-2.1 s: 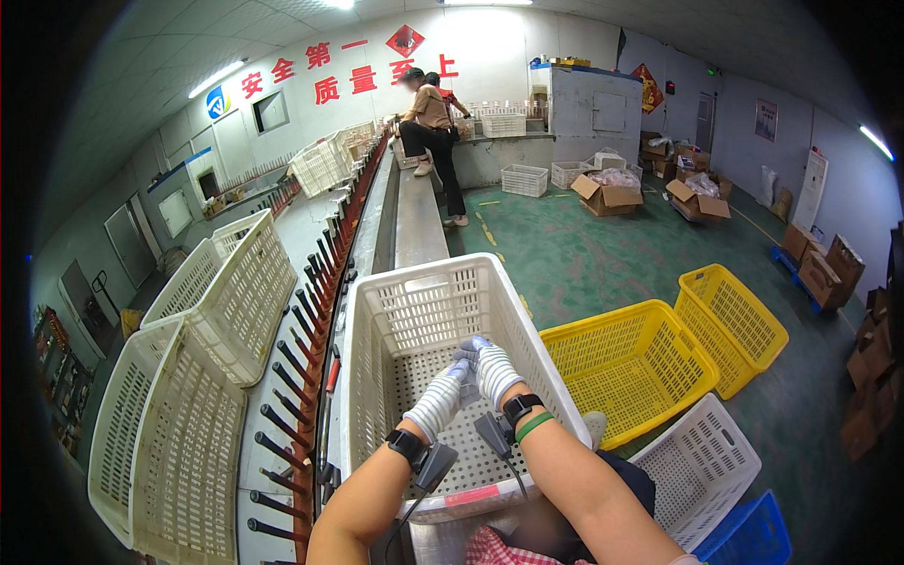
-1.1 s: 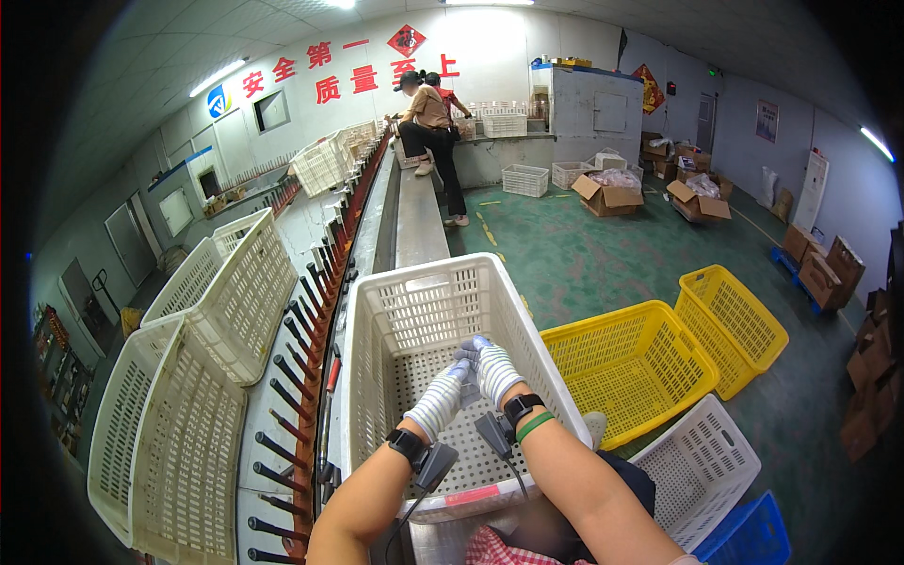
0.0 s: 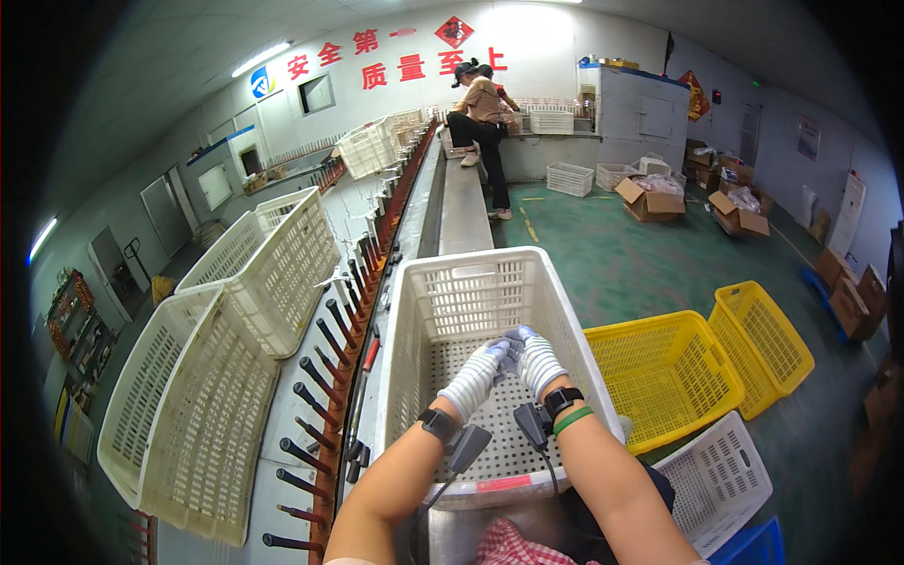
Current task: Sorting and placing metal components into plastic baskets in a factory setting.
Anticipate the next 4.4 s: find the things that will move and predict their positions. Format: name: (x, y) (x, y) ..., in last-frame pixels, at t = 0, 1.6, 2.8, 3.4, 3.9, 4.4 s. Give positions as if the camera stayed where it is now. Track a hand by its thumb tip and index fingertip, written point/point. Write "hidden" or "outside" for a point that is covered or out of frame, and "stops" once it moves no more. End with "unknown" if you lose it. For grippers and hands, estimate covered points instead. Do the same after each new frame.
bunch of shiny metal components: hidden (283, 384) (275, 465) (285, 459) (265, 473) (270, 458)
left hand: (505, 347)/(512, 346) (301, 375)/(303, 368) (298, 458)/(289, 443) (293, 449)/(283, 434) (280, 461)/(277, 445) (299, 468)/(291, 450)
right hand: (523, 327)/(506, 332) (550, 342)/(536, 346) (544, 435)/(525, 427) (538, 481)/(551, 459) stops

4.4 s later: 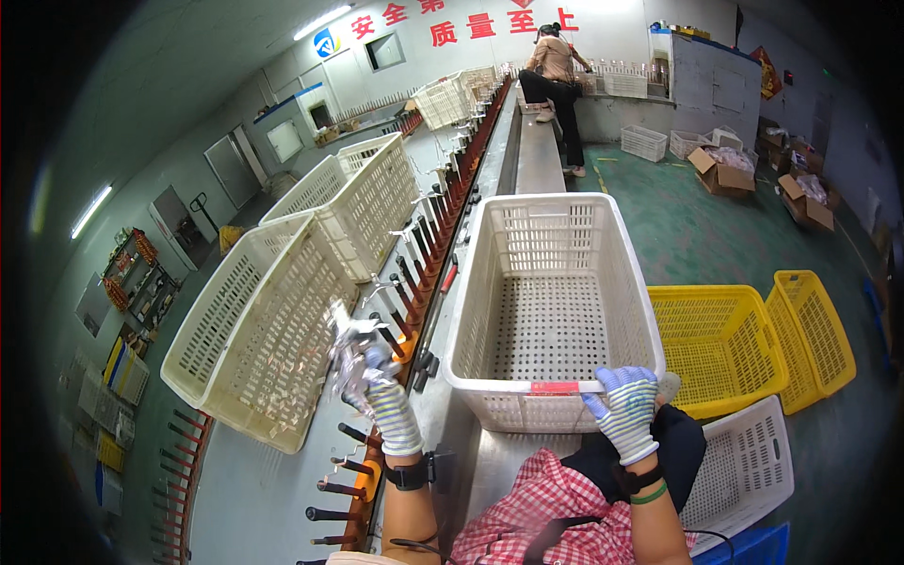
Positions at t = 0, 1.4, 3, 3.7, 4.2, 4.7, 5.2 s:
bunch of shiny metal components: (350, 353) (551, 367) hidden hidden hidden hidden hidden
bunch of shiny metal components: hidden (352, 360) (351, 376) (359, 360) (356, 355) (334, 367) (567, 331)
left hand: (376, 365)/(370, 350) (373, 355)/(362, 351) (362, 375)/(346, 364) (374, 367)/(362, 360) (361, 363)/(356, 350) (364, 366)/(361, 355) (432, 367)/(399, 346)

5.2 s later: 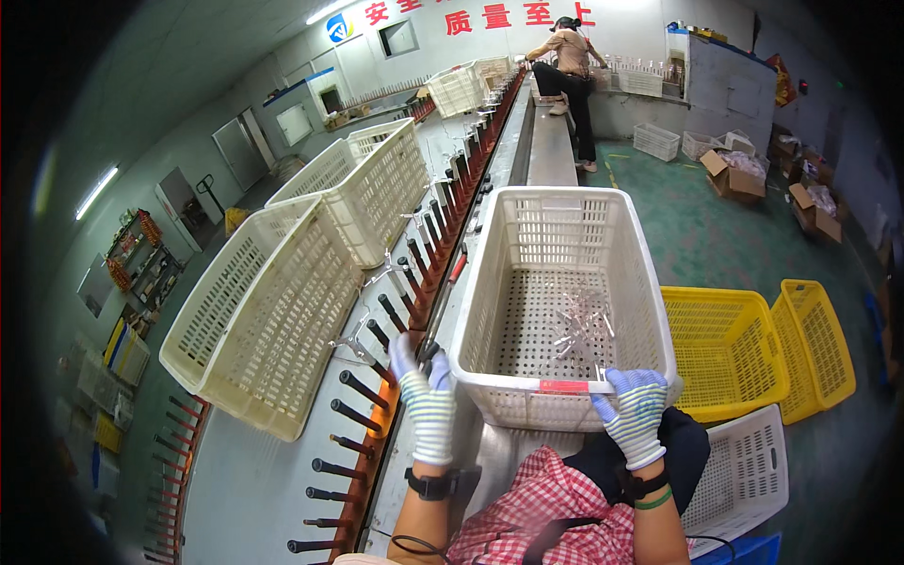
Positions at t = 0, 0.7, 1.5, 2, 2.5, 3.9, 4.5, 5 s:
bunch of shiny metal components: hidden (357, 351) (368, 349) (374, 340) (517, 301) hidden hidden hidden
bunch of shiny metal components: hidden hidden hidden hidden hidden (344, 358) (361, 368) (420, 307)
left hand: (440, 358)/(406, 335) (373, 359)/(354, 347) (380, 352)/(373, 340) (383, 343)/(370, 326) (517, 333)/(505, 307) (355, 348)/(345, 342) (358, 355)/(345, 351) (446, 343)/(444, 332)

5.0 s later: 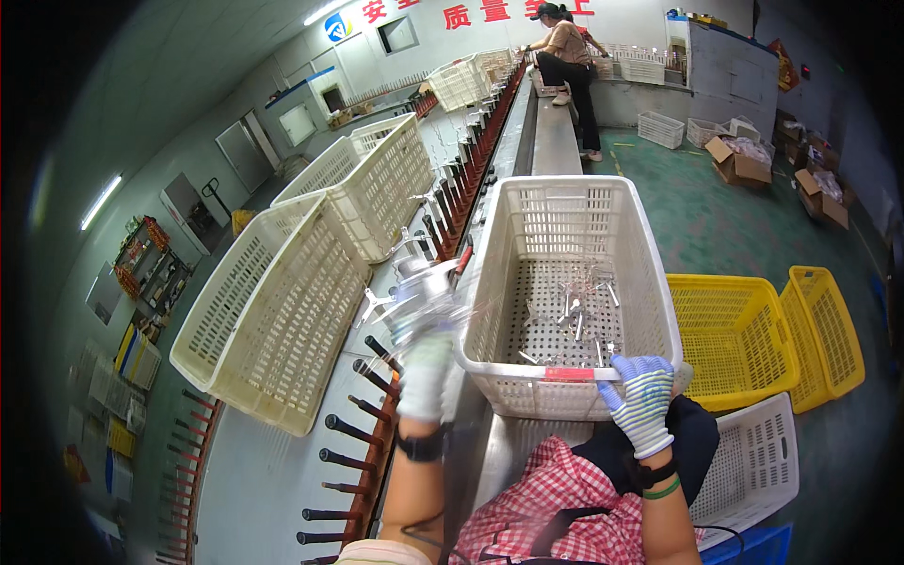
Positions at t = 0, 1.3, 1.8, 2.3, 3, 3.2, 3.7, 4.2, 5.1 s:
bunch of shiny metal components: hidden (375, 337) (363, 346) (370, 318) hidden hidden hidden hidden hidden
bunch of shiny metal components: hidden hidden hidden hidden hidden (363, 318) (369, 306) (355, 347) (364, 323)
left hand: (448, 335)/(446, 324) (387, 326)/(387, 323) (373, 332)/(368, 322) (384, 320)/(379, 303) (427, 323)/(392, 313) (386, 322)/(362, 315) (383, 307)/(379, 306) (364, 333)/(359, 328) (388, 342)/(381, 334)
right hand: (605, 386)/(620, 362) (603, 383)/(619, 360) (599, 381)/(613, 360) (601, 382)/(613, 360) (602, 379)/(614, 359) (599, 369)/(609, 350) (601, 363)/(612, 344) stops

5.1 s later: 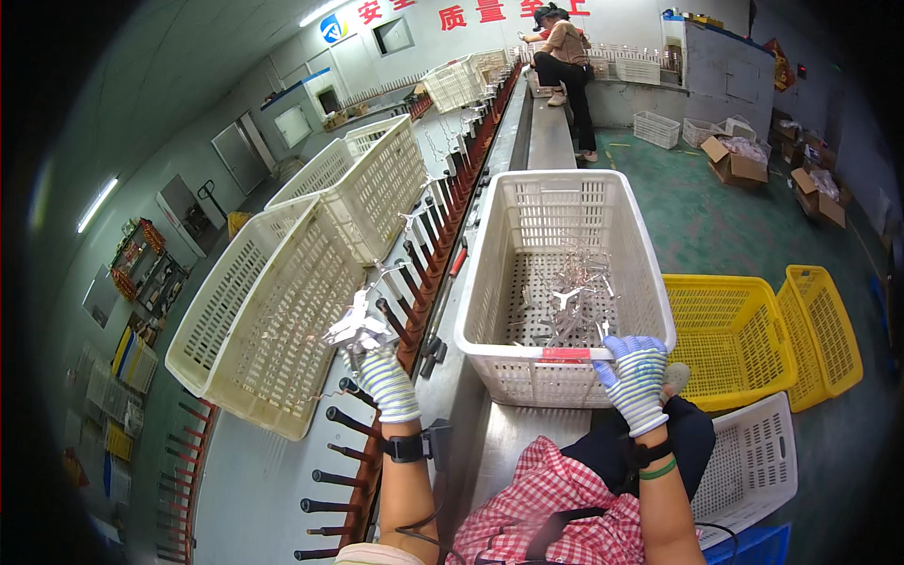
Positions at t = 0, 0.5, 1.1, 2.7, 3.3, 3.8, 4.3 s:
left hand: (384, 345)/(376, 337) (381, 318)/(388, 314) (412, 325)/(379, 320) (384, 296)/(381, 287) (424, 307)/(391, 305) (356, 308)/(355, 300) (359, 304)/(343, 293)

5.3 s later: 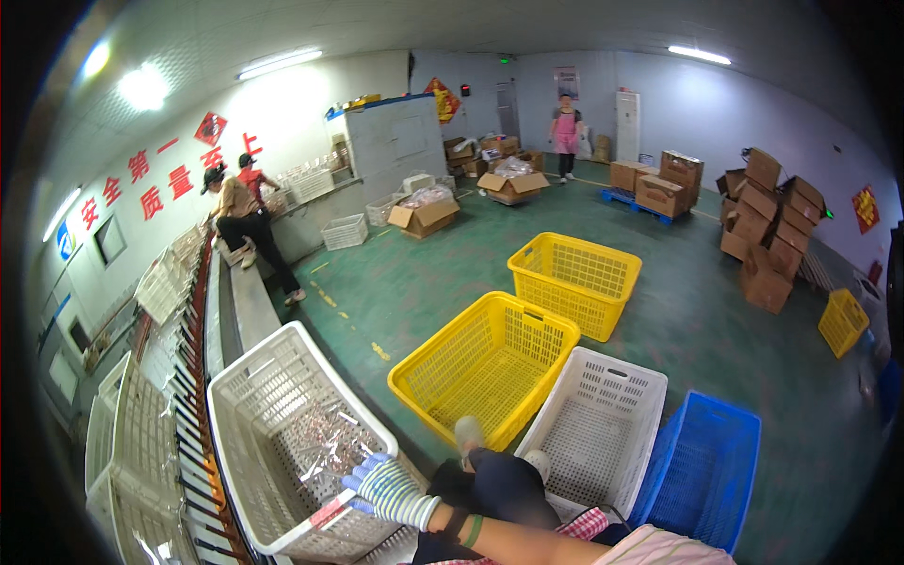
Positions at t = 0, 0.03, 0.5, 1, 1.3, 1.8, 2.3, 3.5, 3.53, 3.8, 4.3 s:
white plastic basket with red label: (308, 441) (306, 441) (291, 456) (288, 463) (287, 463) (286, 467) (286, 466) (293, 465) stops
left hand: (173, 521)/(158, 515) (172, 517)/(156, 510) (255, 563)/(227, 555) outside outside outside outside (255, 524)/(223, 517) (250, 534)/(218, 531) outside outside

